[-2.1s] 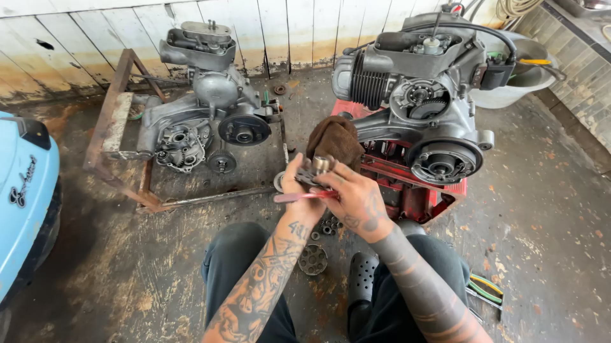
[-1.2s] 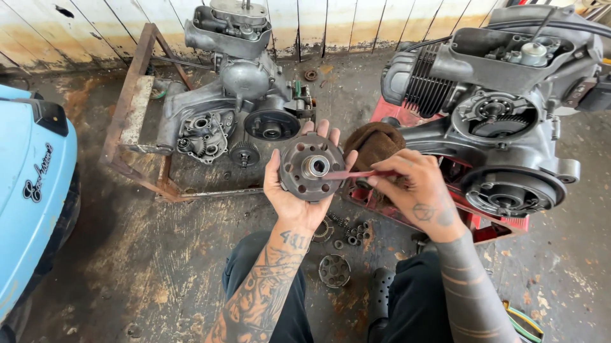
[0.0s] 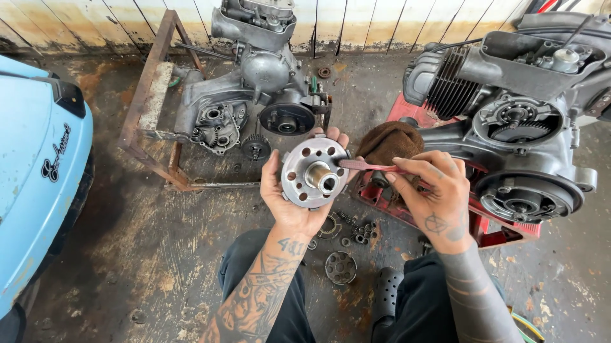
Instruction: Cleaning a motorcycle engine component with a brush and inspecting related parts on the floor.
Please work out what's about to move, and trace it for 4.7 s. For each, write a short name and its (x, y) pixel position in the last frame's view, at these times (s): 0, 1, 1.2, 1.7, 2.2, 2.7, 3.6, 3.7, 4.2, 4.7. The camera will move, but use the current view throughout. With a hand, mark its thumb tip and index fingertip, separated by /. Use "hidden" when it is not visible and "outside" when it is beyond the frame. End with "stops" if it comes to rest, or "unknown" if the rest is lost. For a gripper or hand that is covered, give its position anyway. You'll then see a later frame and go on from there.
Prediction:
round metal clutch hub plate with holes: (315, 173) (338, 188) (340, 191) (342, 194) (348, 198) (349, 197) (357, 203) (356, 203) (330, 184) (302, 169)
red toothbrush: (378, 167) (383, 157) (366, 179) (376, 174) (377, 177) (362, 192) (378, 194) (369, 200) (380, 171) (345, 190)
left hand: (271, 149)/(317, 127) (312, 151)/(354, 153) (312, 149)/(360, 152) (319, 159)/(358, 161) (328, 165)/(345, 173) (333, 164)/(353, 169) (343, 169)/(375, 177) (342, 170)/(372, 176) (299, 154)/(335, 147) (250, 156)/(292, 131)
right hand: (387, 176)/(394, 164) (392, 162)/(404, 149) (380, 178)/(384, 166) (385, 176)/(391, 163) (387, 178)/(390, 166) (373, 191)/(375, 181) (390, 198)/(390, 182) (381, 204)/(382, 185) (394, 181)/(399, 166) (356, 200)/(356, 197)

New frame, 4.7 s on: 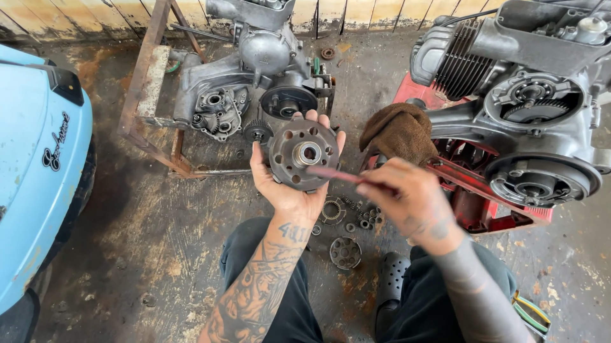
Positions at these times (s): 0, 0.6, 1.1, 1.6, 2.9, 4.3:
round metal clutch hub plate with holes: (305, 154) (308, 156) (312, 161) (317, 163) stops
red toothbrush: (349, 177) (344, 192) (368, 173) (376, 171) (367, 179) (356, 192)
left hand: (250, 141)/(294, 114) (254, 141)/(301, 115) (260, 138)/(320, 117) (267, 141)/(322, 119) (267, 138)/(317, 120) (271, 142)/(317, 118)
right hand: (362, 188)/(361, 184) (360, 200)/(358, 192) (382, 182)/(383, 160) (386, 179)/(391, 158) (380, 186)/(382, 172) (371, 200)/(371, 181)

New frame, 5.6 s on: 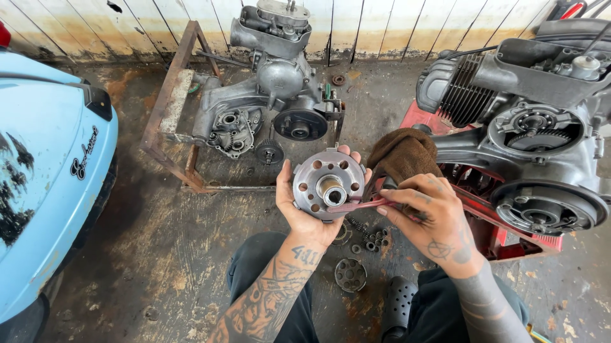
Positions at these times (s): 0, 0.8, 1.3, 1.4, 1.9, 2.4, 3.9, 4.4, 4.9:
round metal clutch hub plate with holes: (329, 185) (348, 190) (349, 189) (351, 188) (348, 189) (347, 189) (355, 188) (345, 178) (332, 175)
red toothbrush: (368, 204) (370, 207) (367, 208) (369, 207) (369, 208) (368, 208) (376, 203) (407, 186) (367, 209)
left hand: (284, 159)/(330, 143) (293, 158)/(341, 156) (296, 160)/(342, 156) (296, 159)/(349, 154) (300, 158)/(360, 142) (303, 160)/(356, 146) (301, 161)/(366, 146) (305, 154)/(351, 137) (295, 156)/(334, 136)
right hand: (378, 209)/(382, 197) (379, 207)/(386, 194) (380, 215)/(390, 193) (378, 206)/(388, 191) (378, 210)/(386, 191) (375, 209)/(385, 192) (380, 206)/(390, 194) (421, 195)/(423, 176) (380, 214)/(380, 193)

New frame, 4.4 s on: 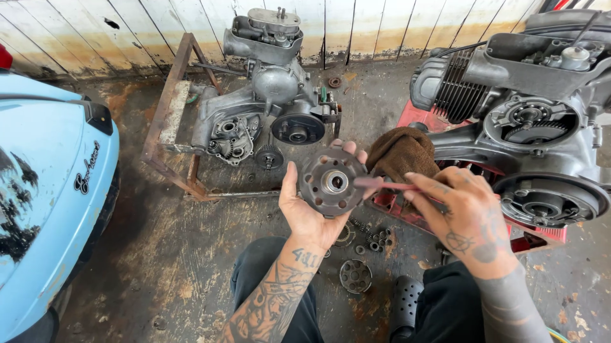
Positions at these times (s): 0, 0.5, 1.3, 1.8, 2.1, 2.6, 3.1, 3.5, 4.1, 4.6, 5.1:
round metal clutch hub plate with holes: (333, 182) (321, 179) (326, 179) (344, 185) (351, 187) (356, 190) (360, 192) (350, 187) (342, 179) (317, 172) (313, 174)
red toothbrush: (395, 186) (357, 211) (392, 171) (387, 170) (395, 165) (382, 177) (400, 166) (392, 170) (398, 166) (368, 192) (362, 203)
left hand: (292, 160)/(337, 141) (283, 163)/(320, 140) (288, 160)/(327, 138) (306, 160)/(353, 144) (318, 170)/(357, 150) (321, 165)/(367, 149) (335, 161)/(374, 156) (319, 158)/(362, 146) (302, 158)/(341, 137) (275, 161)/(307, 134) (272, 164)/(300, 137)
right hand: (410, 194)/(410, 175) (370, 216)/(369, 194) (404, 180)/(408, 161) (399, 175)/(402, 162) (404, 174)/(407, 159) (390, 182)/(392, 167) (409, 172)/(414, 158) (400, 178)/(401, 165) (404, 179)/(407, 169) (375, 204)/(372, 196) (370, 213)/(367, 206)

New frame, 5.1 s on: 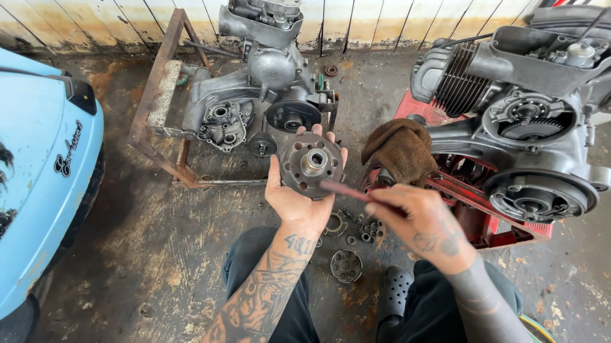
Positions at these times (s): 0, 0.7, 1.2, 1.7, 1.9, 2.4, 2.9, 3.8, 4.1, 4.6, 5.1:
round metal clutch hub plate with holes: (312, 166) (318, 167) (338, 177) (320, 167) (327, 167) (334, 172) (356, 183) (359, 189) stops
red toothbrush: (361, 196) (363, 198) (348, 199) (356, 204) (389, 173) (388, 175) (397, 166) stops
left hand: (271, 154)/(300, 128) (283, 152)/(308, 127) (303, 159)/(331, 139) (276, 150)/(311, 126) (289, 148)/(323, 125) (297, 144)/(337, 125) (328, 149)/(373, 142) (330, 151)/(371, 152) (330, 154)/(378, 156) (330, 153)/(377, 150) (330, 156)/(375, 147)
right hand: (369, 206)/(366, 200) (372, 211)/(371, 196) (355, 214)/(355, 200) (367, 217)/(366, 197) (398, 185)/(403, 171) (396, 184)/(409, 174) (403, 171)/(419, 168) (408, 169)/(419, 166) (407, 172)/(420, 165) (409, 174)/(420, 171) (404, 172)/(417, 174)

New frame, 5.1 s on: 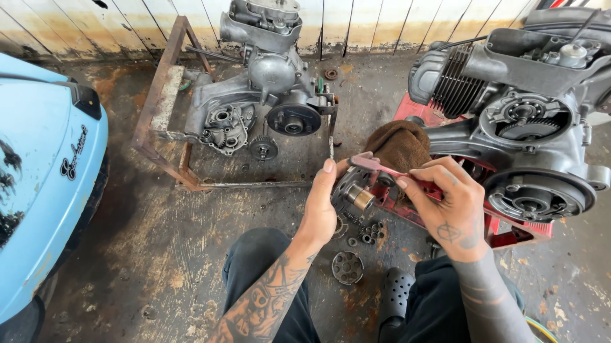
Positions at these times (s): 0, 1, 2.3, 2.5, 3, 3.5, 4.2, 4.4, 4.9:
round metal clutch hub plate with holes: (352, 192) (344, 183) (312, 170) stops
red toothbrush: (391, 171) (399, 163) (353, 197) (375, 177) (358, 198) (383, 175) (381, 173) (355, 202) (378, 183)
left hand: (326, 161)/(371, 152) (292, 157)/(350, 144) (253, 156)/(304, 131) (255, 157)/(307, 132) (259, 158)/(309, 136) (256, 155)/(303, 130) (259, 155)/(303, 132) stops
right hand: (399, 176)/(413, 178) (407, 166)/(424, 168) (366, 204)/(373, 201) (383, 186)/(393, 183) (370, 205)/(376, 202) (392, 185)/(403, 182) (391, 183)/(403, 183) (367, 207)/(376, 206) (390, 192)/(399, 183)

